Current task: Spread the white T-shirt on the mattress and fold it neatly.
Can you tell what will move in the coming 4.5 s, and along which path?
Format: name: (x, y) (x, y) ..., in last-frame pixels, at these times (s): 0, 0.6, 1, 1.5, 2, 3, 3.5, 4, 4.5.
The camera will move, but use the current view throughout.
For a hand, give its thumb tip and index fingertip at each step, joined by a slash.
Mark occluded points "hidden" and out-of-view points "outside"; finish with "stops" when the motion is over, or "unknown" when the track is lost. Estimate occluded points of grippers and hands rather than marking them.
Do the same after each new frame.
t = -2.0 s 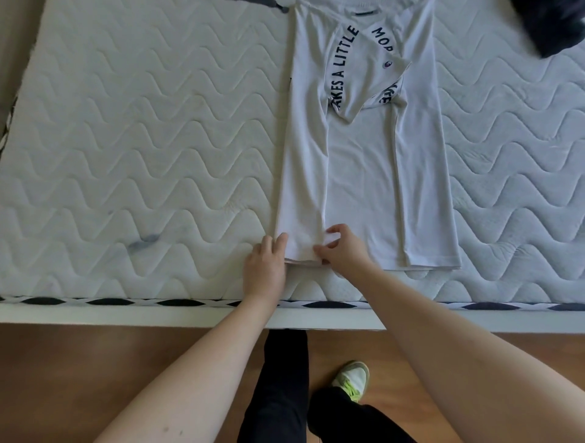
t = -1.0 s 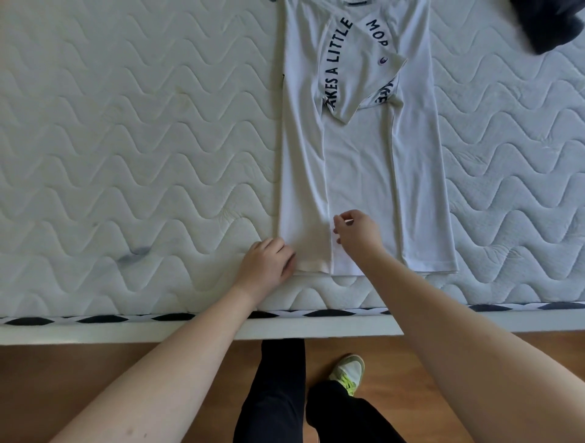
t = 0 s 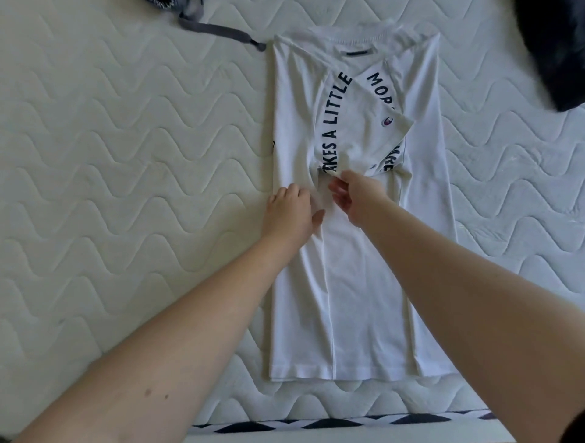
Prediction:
white T-shirt with black lettering: (360, 187) (370, 184) (368, 181) (374, 189) (375, 202) (371, 201) (368, 192) (361, 186) (363, 188)
left hand: (319, 209)/(305, 198) (333, 197)/(329, 201) (319, 216)/(319, 189) (307, 251)/(302, 223) (293, 285)/(284, 255) (278, 199)/(266, 193) (290, 125)/(275, 140) (266, 128)/(271, 136) (279, 122)/(276, 125)
right hand: (340, 175)/(339, 178) (375, 154)/(370, 153) (379, 166)/(384, 168) (323, 274)/(332, 284) (328, 326)/(328, 343) (334, 247)/(346, 230) (335, 204)/(344, 193) (328, 165)/(335, 165) (322, 175)/(326, 177)

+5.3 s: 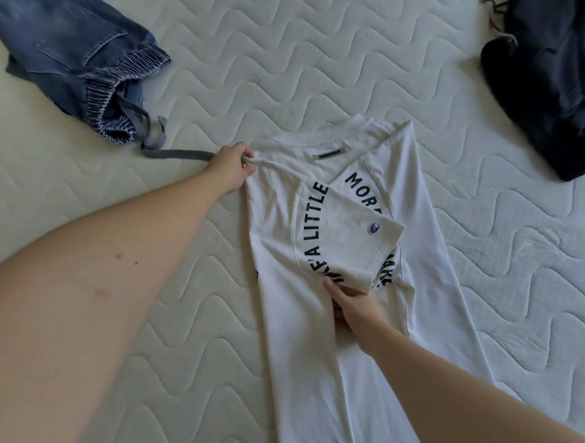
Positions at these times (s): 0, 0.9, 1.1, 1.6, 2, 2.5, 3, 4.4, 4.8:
white T-shirt with black lettering: (358, 301) (355, 290) (355, 290) (356, 293) (357, 291) (359, 289) (362, 293) (368, 315) (365, 319)
left hand: (251, 167)/(248, 158) (245, 166)/(238, 165) (246, 166)/(237, 165) (260, 170)/(253, 167) (249, 163)/(235, 164) (262, 207)/(246, 216) (271, 238)/(263, 214) (243, 253)/(235, 254) (243, 259)/(250, 258)
right hand: (321, 280)/(320, 285) (320, 280)/(319, 287) (319, 280)/(318, 288) (320, 280)/(317, 288) (320, 281)/(318, 291) (320, 281)/(319, 296) (321, 283)/(320, 299) (322, 354)/(322, 357) (319, 399)/(312, 407)

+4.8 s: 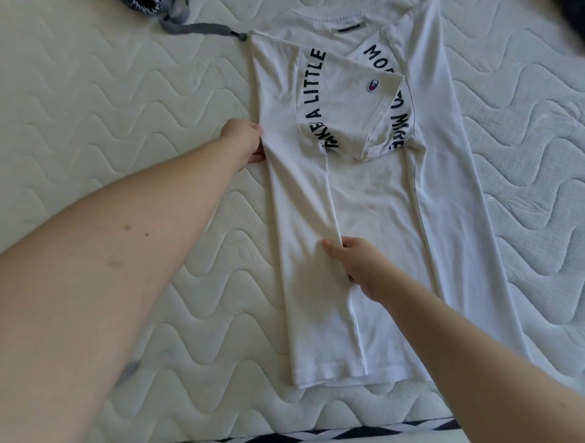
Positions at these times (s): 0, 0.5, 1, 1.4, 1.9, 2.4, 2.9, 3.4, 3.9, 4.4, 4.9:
white T-shirt with black lettering: (373, 178) (374, 180) (376, 178) (376, 181) (374, 177) (389, 184) (421, 193) (495, 366) outside outside (446, 329)
left hand: (260, 126)/(267, 131) (284, 232)/(288, 246) (290, 301)/(302, 311) (322, 347)/(309, 329) (311, 358)/(302, 360) (312, 377)/(289, 360) (307, 424)/(313, 393) outside outside outside (264, 310)/(288, 323)
right hand: (323, 240)/(317, 248) (328, 306)/(327, 314) (345, 333)/(338, 338) (348, 353)/(350, 361) (492, 330)/(527, 316) (536, 355)/(559, 330) outside outside outside outside outside/(571, 254)

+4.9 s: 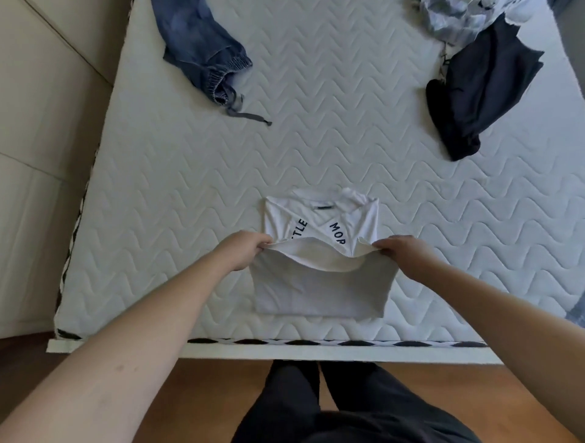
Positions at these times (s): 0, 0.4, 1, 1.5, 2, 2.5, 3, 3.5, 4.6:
white T-shirt with black lettering: (322, 263) (319, 242) (321, 242) (321, 241) (321, 243) (320, 228) (327, 118) (324, 194) (325, 197)
left hand: (260, 248)/(267, 254) (272, 206)/(285, 207) (280, 198)/(282, 195) (288, 194)/(290, 191) (295, 199)/(290, 193) (288, 191)/(288, 189) (275, 106)/(282, 101) (287, 236)/(294, 230) (263, 245)/(261, 241)
right hand: (385, 247)/(373, 244) (377, 208)/(365, 210) (366, 199)/(359, 194) (351, 193)/(354, 190) (346, 201)/(353, 193) (359, 190)/(363, 191) (384, 113)/(374, 108) (368, 243)/(358, 230) (386, 238)/(390, 238)

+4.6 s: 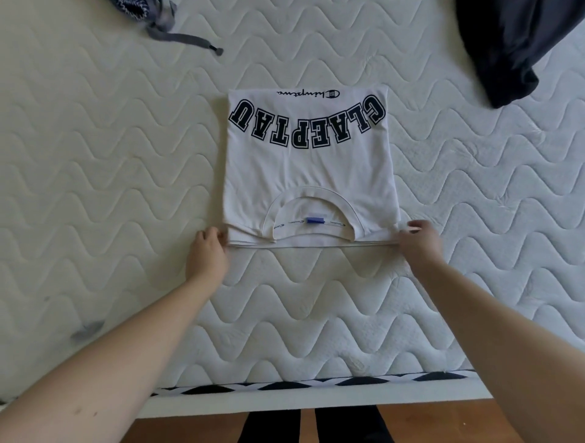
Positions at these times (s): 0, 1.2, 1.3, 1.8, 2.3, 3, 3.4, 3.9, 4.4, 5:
left hand: (220, 244)/(216, 237) (240, 208)/(242, 210) (247, 209)/(246, 210) (236, 207)/(230, 211) (245, 220)/(246, 223) (272, 238)/(265, 237) (236, 249)/(224, 252) (228, 241)/(224, 243) (219, 241)/(214, 229) (240, 226)/(239, 225)
right hand: (402, 227)/(406, 224) (383, 210)/(378, 214) (381, 209)/(380, 216) (372, 231)/(360, 252) (357, 236)/(352, 245) (311, 243)/(302, 250) (288, 243)/(282, 251) (263, 235)/(261, 246) (287, 239)/(289, 250) (379, 211)/(392, 215)

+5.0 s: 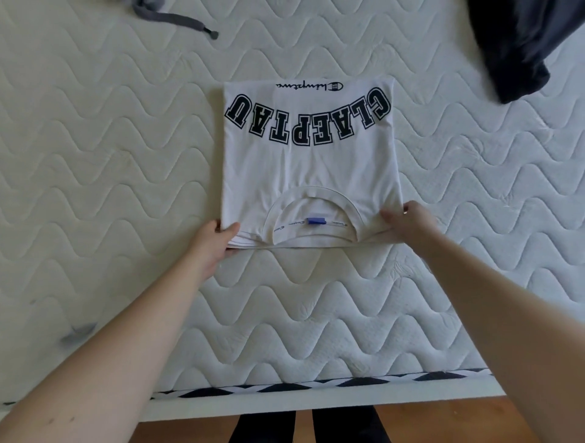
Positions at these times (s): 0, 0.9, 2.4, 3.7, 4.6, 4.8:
white T-shirt with black lettering: (311, 164) (305, 194) (374, 225) (362, 251) (357, 248) (361, 256)
left hand: (238, 225)/(236, 223) (262, 263)/(268, 273) (330, 303)/(323, 297) (286, 301)/(267, 286) (275, 298)/(267, 292) (280, 304)/(273, 298)
right hand: (382, 210)/(395, 215) (398, 225)/(398, 232) (465, 267)/(468, 278) (336, 175)/(333, 159) (318, 162)/(331, 152) (352, 157)/(360, 152)

